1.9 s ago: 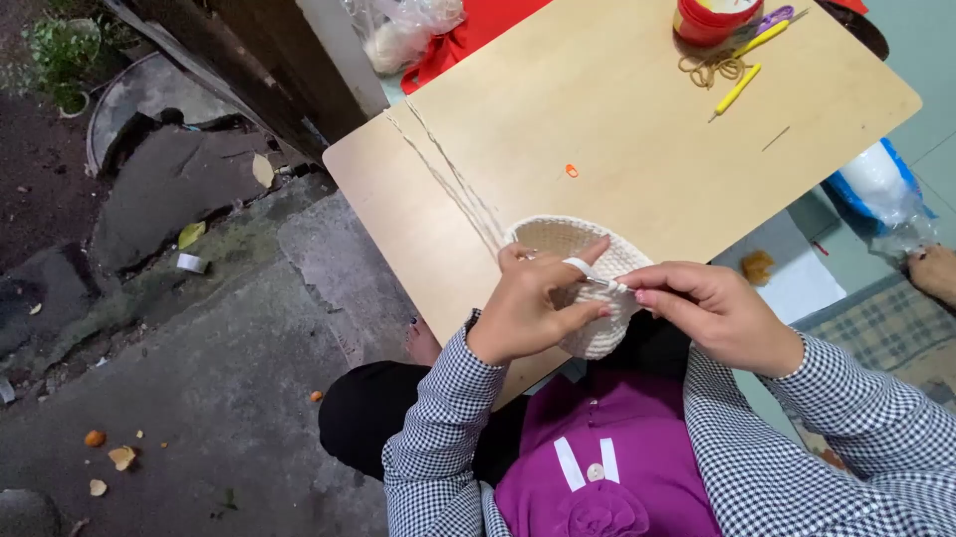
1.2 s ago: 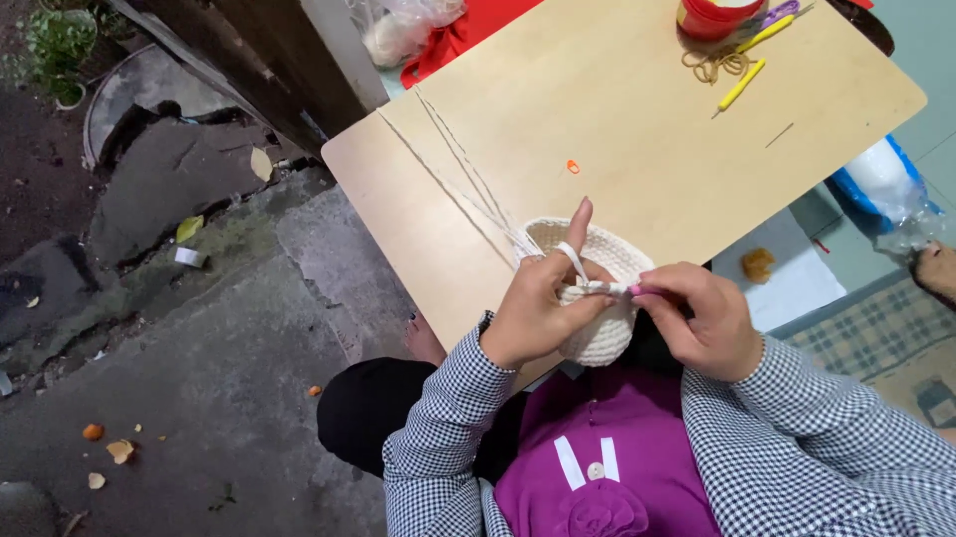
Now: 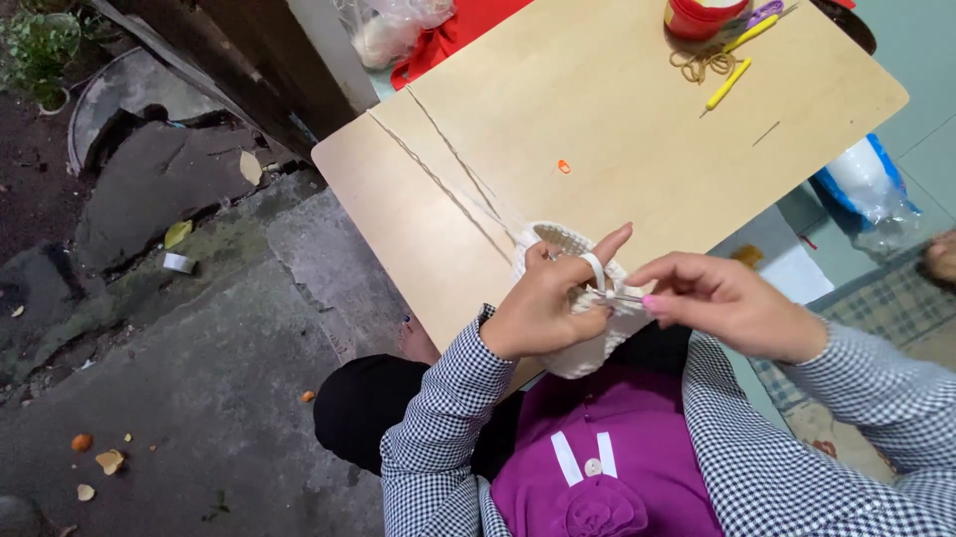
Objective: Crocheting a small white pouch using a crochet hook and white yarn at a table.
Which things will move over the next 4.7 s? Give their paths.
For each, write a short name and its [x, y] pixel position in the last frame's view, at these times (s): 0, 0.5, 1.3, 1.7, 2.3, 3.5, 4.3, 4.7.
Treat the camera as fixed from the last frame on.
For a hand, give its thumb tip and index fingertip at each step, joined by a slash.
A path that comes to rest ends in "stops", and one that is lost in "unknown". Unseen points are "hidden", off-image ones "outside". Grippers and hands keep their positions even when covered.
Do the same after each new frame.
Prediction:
white crocheted pouch: [583, 301] [587, 297] [560, 272] [569, 284] [587, 290] [585, 304] [550, 276] [553, 264]
pink-handled crochet hook: [648, 301] [653, 289] [627, 279] [641, 292] [633, 288] [643, 292] [645, 288] [620, 284]
left hand: [597, 317]/[596, 302] [593, 307]/[611, 247] [591, 294]/[580, 280] [592, 299]/[585, 295] [608, 300]/[605, 286] [615, 325]/[633, 291] [588, 290]/[608, 253] [611, 290]/[600, 277]
right hand: [652, 308]/[624, 286] [673, 291]/[620, 290] [626, 287]/[626, 266] [664, 295]/[645, 290] [635, 293]/[625, 278] [651, 298]/[624, 282] [675, 294]/[609, 278] [623, 288]/[633, 268]

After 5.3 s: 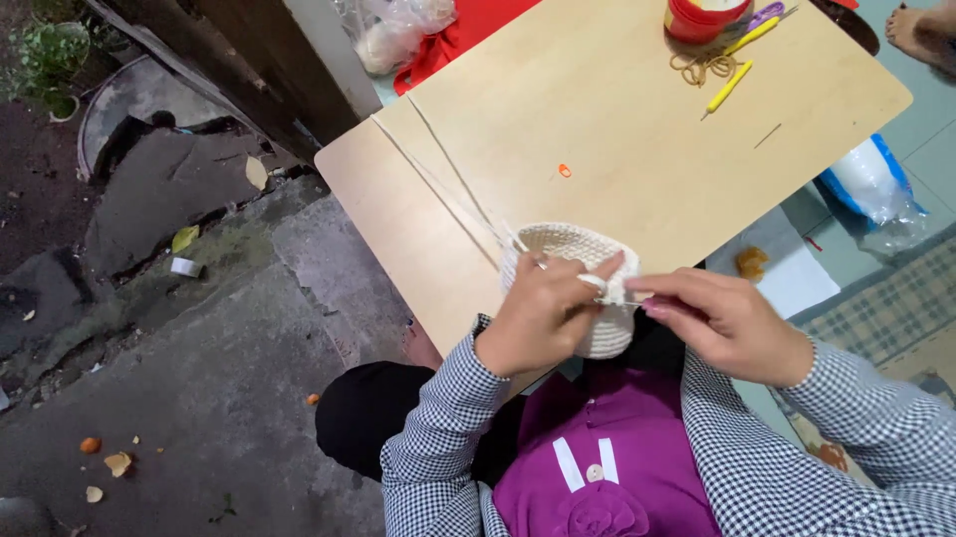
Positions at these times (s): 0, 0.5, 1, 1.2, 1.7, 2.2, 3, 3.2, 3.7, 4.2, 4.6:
white crocheted pouch: [577, 286] [570, 282] [578, 319] [575, 325] [578, 321] [581, 316] [567, 296] [561, 281] [578, 298] [577, 288] [595, 315]
pink-handled crochet hook: [645, 303] [622, 290] [657, 290] [661, 299] [642, 302] [642, 296] [650, 288] [625, 280] [636, 286] [632, 292] [633, 281]
left hand: [596, 308]/[602, 303] [596, 303]/[601, 296] [582, 324]/[556, 304] [577, 328]/[627, 296] [584, 323]/[562, 318] [613, 327]/[599, 329] [588, 297]/[606, 261] [604, 288]/[613, 262] [600, 308]/[591, 298] [609, 299]/[623, 257] [611, 320]/[614, 294]
right hand: [653, 302]/[628, 284] [631, 301]/[611, 285] [677, 297]/[652, 289] [684, 318]/[662, 299] [648, 300]/[637, 297] [647, 304]/[621, 289] [680, 292]/[620, 284] [643, 289]/[624, 283] [656, 295]/[634, 285] [640, 294]/[612, 270] [645, 295]/[625, 282]

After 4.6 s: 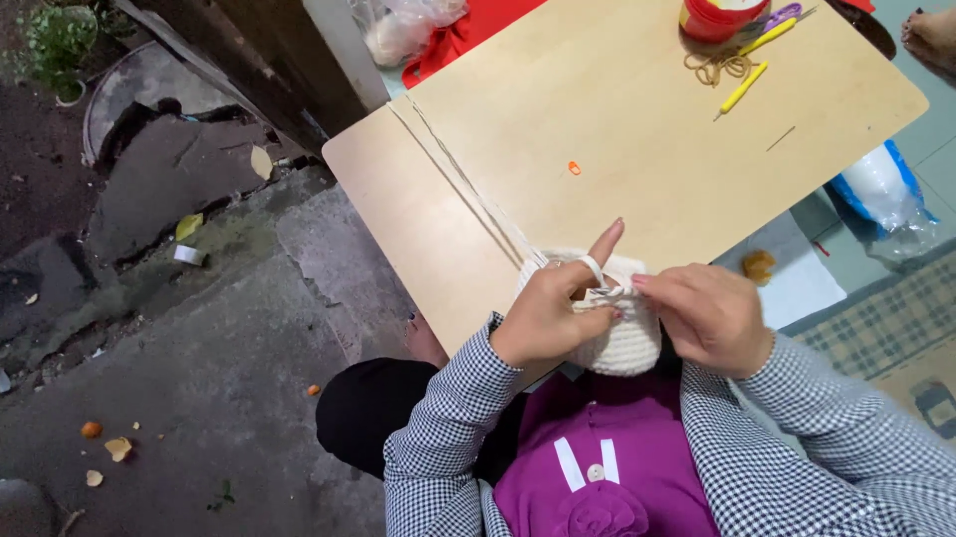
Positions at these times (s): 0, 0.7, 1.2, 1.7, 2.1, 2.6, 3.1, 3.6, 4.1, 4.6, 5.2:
white crocheted pouch: [600, 313] [593, 336] [597, 326] [594, 311] [578, 299] [565, 272] [588, 298] [591, 278] [602, 341] [597, 353] [597, 306]
pink-handled crochet hook: [639, 280] [666, 294] [662, 305] [637, 296] [657, 290] [627, 284] [648, 298] [623, 292] [663, 288] [679, 306] [635, 295]
left hand: [616, 319]/[621, 293] [583, 332]/[584, 309] [609, 328]/[629, 305] [599, 306]/[608, 290] [597, 299]/[617, 261] [608, 293]/[602, 285] [597, 299]/[598, 293] [607, 303]/[627, 270] [591, 327]/[583, 310] [582, 339]/[588, 328] [602, 302]/[618, 269]
right hand: [651, 295]/[632, 281] [680, 302]/[664, 296] [669, 309]/[646, 296] [699, 296]/[632, 296] [680, 296]/[626, 284] [630, 290]/[634, 270] [662, 299]/[639, 287] [649, 306]/[618, 290] [688, 288]/[658, 285] [693, 312]/[669, 300] [711, 301]/[629, 291]

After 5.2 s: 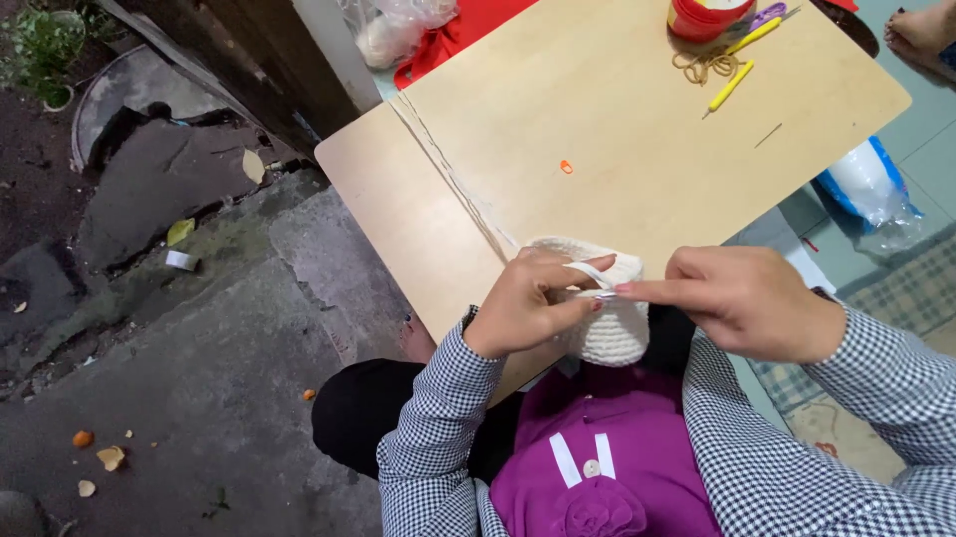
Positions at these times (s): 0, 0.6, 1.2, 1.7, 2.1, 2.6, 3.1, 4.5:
white crocheted pouch: [593, 304] [558, 273] [572, 284] [571, 276] [599, 329] [581, 356] [597, 297] [584, 292]
pink-handled crochet hook: [630, 292] [614, 270] [644, 276] [626, 282] [641, 279] [662, 307] [628, 291] [640, 286]
left hand: [598, 300]/[613, 267] [594, 284]/[606, 246] [590, 289]/[582, 285] [622, 296]/[613, 264] [596, 312]/[594, 288] [576, 331]/[603, 326] [593, 301]/[611, 265] [593, 292]/[583, 287]
right hand: [705, 297]/[625, 289] [650, 286]/[613, 274] [654, 287]/[632, 280] [631, 283]/[618, 260] [650, 282]/[634, 271] [681, 312]/[663, 302] [648, 301]/[615, 287] [672, 287]/[650, 283]

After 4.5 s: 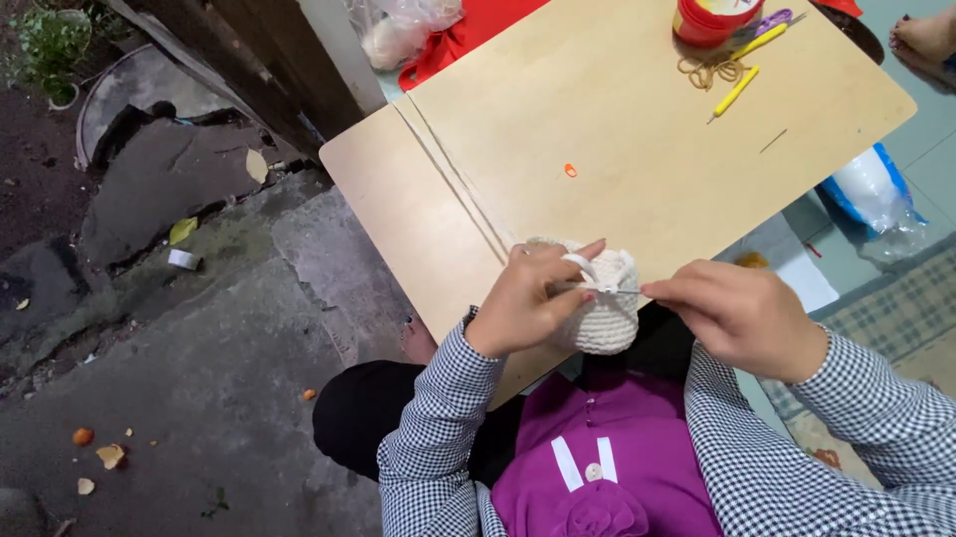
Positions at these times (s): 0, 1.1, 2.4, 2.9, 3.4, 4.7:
white crocheted pouch: [586, 298] [592, 352] [582, 294] [582, 306] [569, 264] [607, 316]
pink-handled crochet hook: [642, 292] [654, 287] [650, 288] [646, 292] [612, 280] [617, 289]
left hand: [595, 298]/[585, 293] [583, 332]/[561, 301] [587, 307]/[601, 300] [587, 303]/[610, 266] [605, 290]/[606, 272] [605, 309]/[600, 300]
right hand: [674, 294]/[652, 290] [669, 290]/[649, 289] [683, 289]/[625, 287] [662, 299]/[621, 292] [615, 280]/[619, 267] [651, 307]/[615, 286]

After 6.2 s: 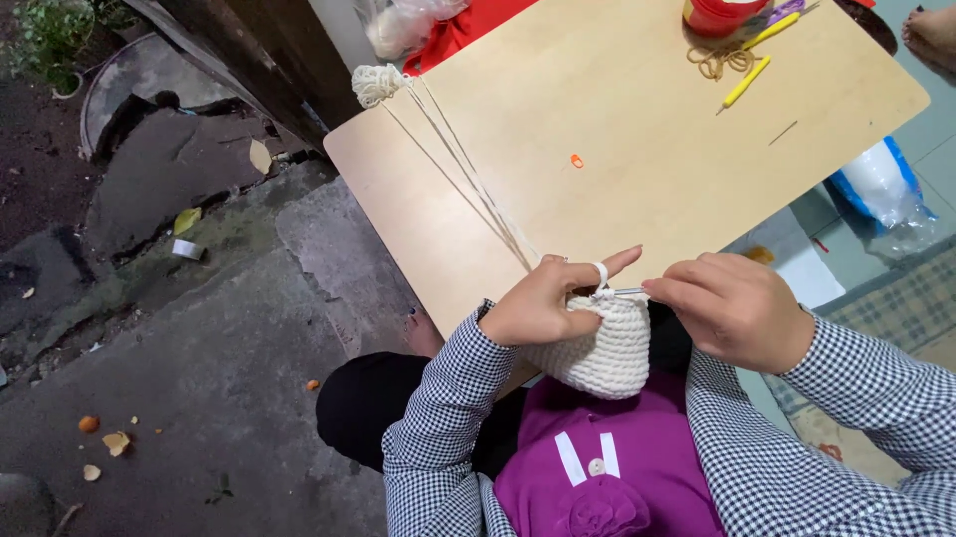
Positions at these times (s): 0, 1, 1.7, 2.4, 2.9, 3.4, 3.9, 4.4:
white crocheted pouch: [595, 340] [589, 354] [605, 294] [569, 270] [586, 264] [592, 260] [611, 315] [600, 344]
pink-handled crochet hook: [647, 289] [671, 291] [644, 279] [648, 275] [628, 273] [647, 290] [627, 281] [654, 285]
ball of white yarn: [376, 85] [377, 86] [378, 88] [381, 89] [381, 87] [385, 88] [399, 96] [397, 95]
left hand: [587, 319]/[633, 289] [579, 322]/[590, 315] [599, 293]/[618, 264] [590, 279]/[614, 247] [608, 283]/[600, 263] [606, 293]/[626, 264] [619, 300]/[621, 273] [604, 322]/[599, 299]
right hand: [667, 294]/[648, 287] [698, 304]/[675, 291] [661, 287]/[629, 277] [667, 286]/[617, 267] [632, 277]/[625, 263] [650, 287]/[623, 256] [657, 298]/[626, 278] [688, 286]/[656, 279]

